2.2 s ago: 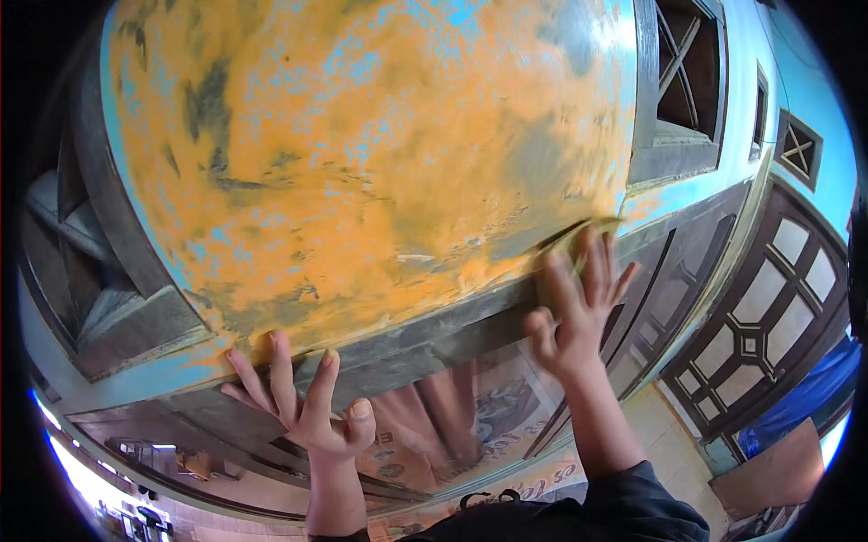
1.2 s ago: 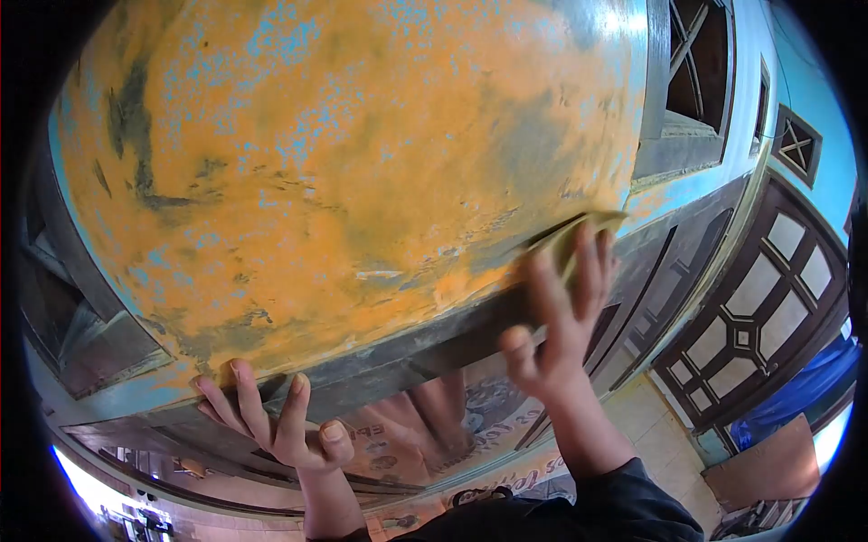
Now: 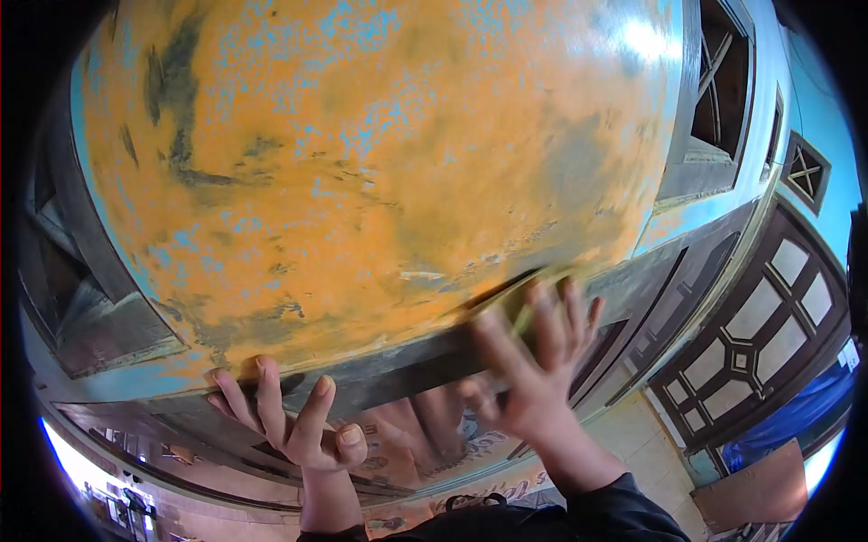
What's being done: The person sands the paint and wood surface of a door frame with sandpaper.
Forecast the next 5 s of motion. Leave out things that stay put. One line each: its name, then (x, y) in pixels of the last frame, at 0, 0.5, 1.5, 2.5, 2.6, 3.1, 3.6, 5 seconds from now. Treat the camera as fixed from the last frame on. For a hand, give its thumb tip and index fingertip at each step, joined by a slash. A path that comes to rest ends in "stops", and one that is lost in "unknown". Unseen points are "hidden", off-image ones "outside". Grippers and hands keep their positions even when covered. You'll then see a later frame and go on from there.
folded yellow-green sandpaper: (525, 304) (576, 288) (491, 335) (449, 340) (445, 340) (413, 347) (383, 332) (365, 343)
right hand: (468, 370)/(481, 311) (493, 340)/(525, 283) (446, 383)/(470, 319) (396, 400)/(406, 340) (386, 397)/(395, 338) (365, 405)/(364, 351) (348, 402)/(326, 356) (339, 401)/(313, 360)

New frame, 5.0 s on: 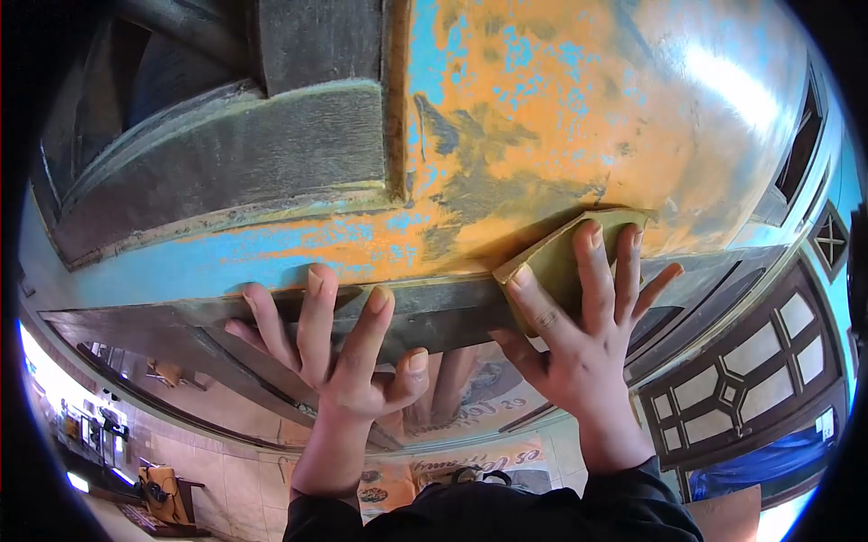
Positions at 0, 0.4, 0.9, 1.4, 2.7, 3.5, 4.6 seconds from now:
folded yellow-green sandpaper: (564, 260) (617, 260) (707, 208) (683, 245) (664, 211) (708, 193) (730, 90)
left hand: (414, 355)/(372, 285) (415, 357)/(360, 277) (521, 358)/(485, 272) (526, 339)/(494, 254) (627, 163)/(644, 62) (635, 152)/(629, 44) (659, 75)/outside
right hand: (493, 325)/(500, 269) (538, 309)/(568, 243) (630, 271)/(677, 198) (618, 297)/(655, 227) (605, 307)/(626, 247) (648, 269)/(676, 188) (663, 192)/(697, 92)

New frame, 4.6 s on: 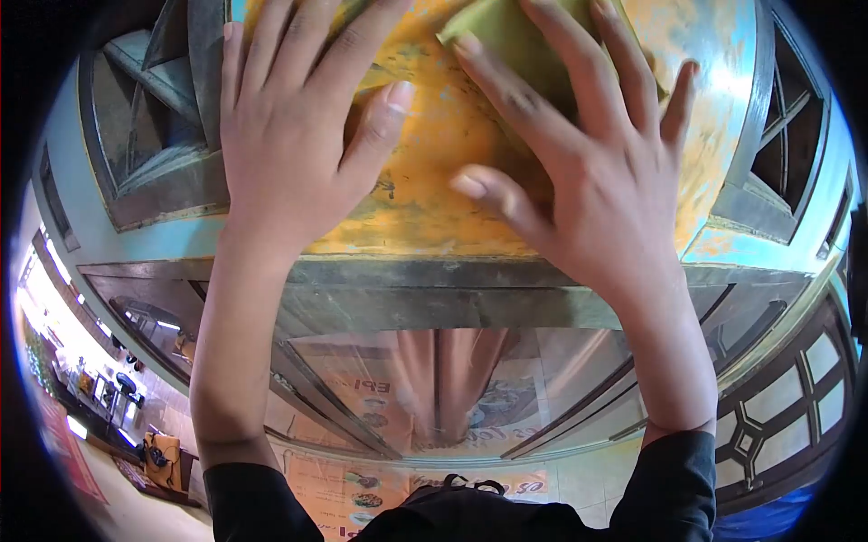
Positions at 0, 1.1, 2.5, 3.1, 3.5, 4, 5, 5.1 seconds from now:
folded yellow-green sandpaper: (536, 47) (568, 30) (630, 54) (585, 99) outside outside outside (474, 11)
left hand: (398, 79)/outside (388, 84)/(383, 1) outside outside (373, 1)/outside (362, 123)/(353, 18) (329, 128)/(297, 31) (329, 129)/(299, 33)
right hand: (470, 179)/(475, 70) (500, 107)/(515, 19) (575, 167)/(560, 53) (521, 230)/(517, 109) (506, 89)/outside (477, 93)/outside (420, 116)/(377, 6) (461, 126)/(406, 26)

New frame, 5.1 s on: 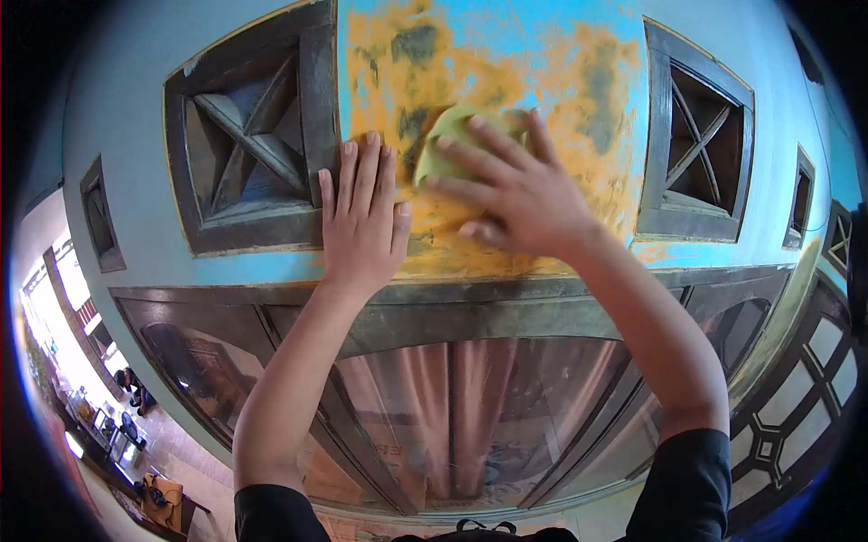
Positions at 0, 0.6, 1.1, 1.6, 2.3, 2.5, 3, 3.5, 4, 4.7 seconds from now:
folded yellow-green sandpaper: (471, 146) (528, 98) (555, 104) (464, 5) (486, 12) (487, 13) (502, 28) (517, 46) (531, 87) (532, 112)
left hand: (402, 203)/(385, 149) (442, 195)/(426, 128) (571, 205)/(592, 128) (509, 49)/outside (538, 45)/outside (541, 40)/outside (554, 52)/outside (580, 120)/(573, 52) (572, 162)/(569, 84) (565, 177)/(569, 100)
right hand: (467, 202)/(442, 155) (512, 165)/(498, 120) (579, 180)/(572, 155) (595, 165)/(598, 122) (595, 160)/(598, 117) (594, 159)/(597, 117) (595, 159)/(598, 117) (602, 153)/(607, 111) stops

